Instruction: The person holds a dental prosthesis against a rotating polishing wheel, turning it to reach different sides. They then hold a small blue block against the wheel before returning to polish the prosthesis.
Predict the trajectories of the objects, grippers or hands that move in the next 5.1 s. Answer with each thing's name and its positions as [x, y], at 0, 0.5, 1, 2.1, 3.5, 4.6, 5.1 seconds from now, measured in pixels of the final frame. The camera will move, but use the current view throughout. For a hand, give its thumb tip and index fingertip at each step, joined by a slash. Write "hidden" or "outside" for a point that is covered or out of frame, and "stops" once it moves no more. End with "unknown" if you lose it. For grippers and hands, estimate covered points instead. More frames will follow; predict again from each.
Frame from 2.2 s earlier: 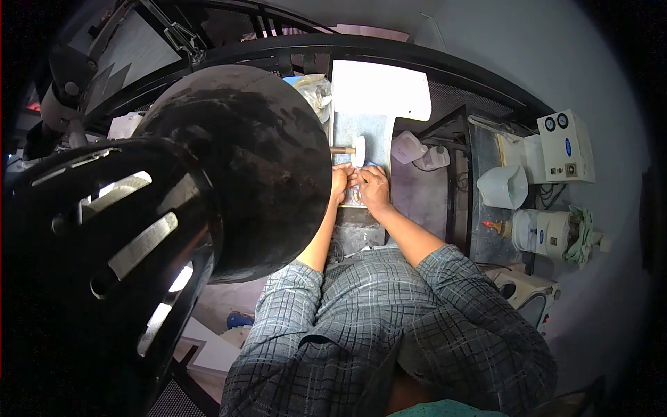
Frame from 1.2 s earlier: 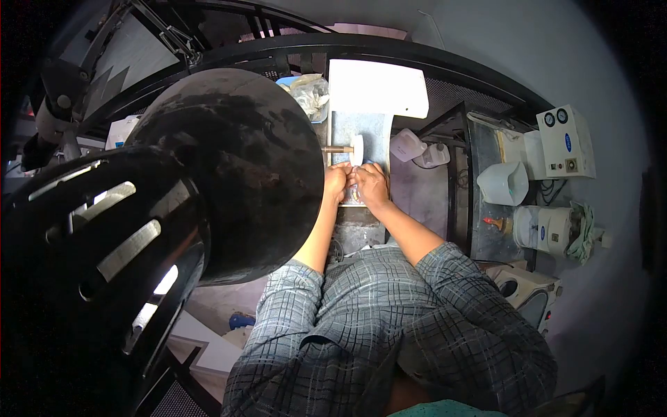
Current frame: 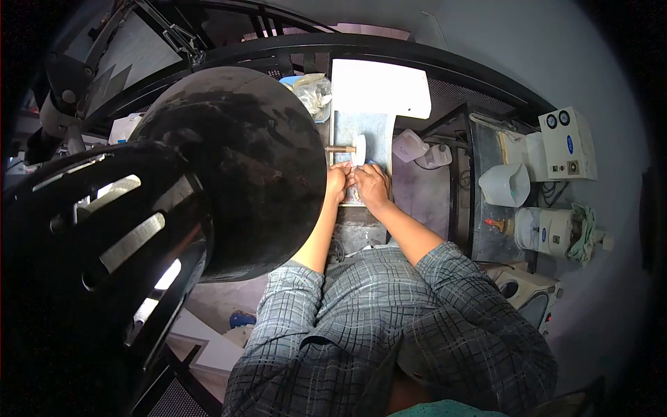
left hand: [348, 161]/[353, 161] [354, 163]/[356, 160] [353, 161]/[356, 159] [341, 173]/[342, 163] [353, 167]/[358, 167] stops

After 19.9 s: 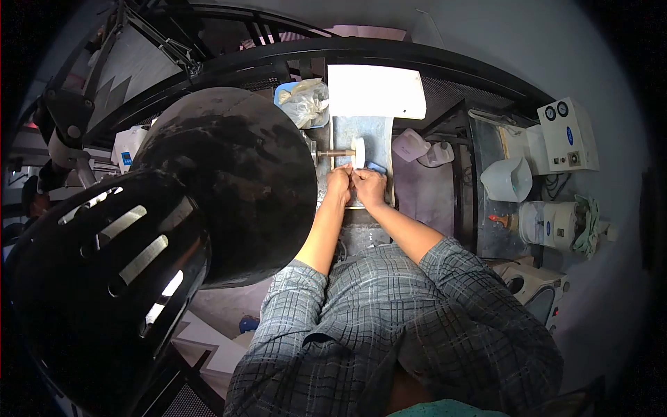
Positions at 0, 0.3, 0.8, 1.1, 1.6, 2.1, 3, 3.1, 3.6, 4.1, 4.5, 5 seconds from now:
right hand: [353, 171]/[354, 171] [355, 172]/[355, 172] [356, 174]/[355, 167] [358, 178]/[356, 167] [357, 178]/[355, 166] [358, 177]/[355, 167] [360, 177]/[357, 169] [359, 177]/[356, 169] [358, 182]/[356, 169] [358, 184]/[356, 168] [360, 186]/[358, 168] [363, 195]/[356, 171]

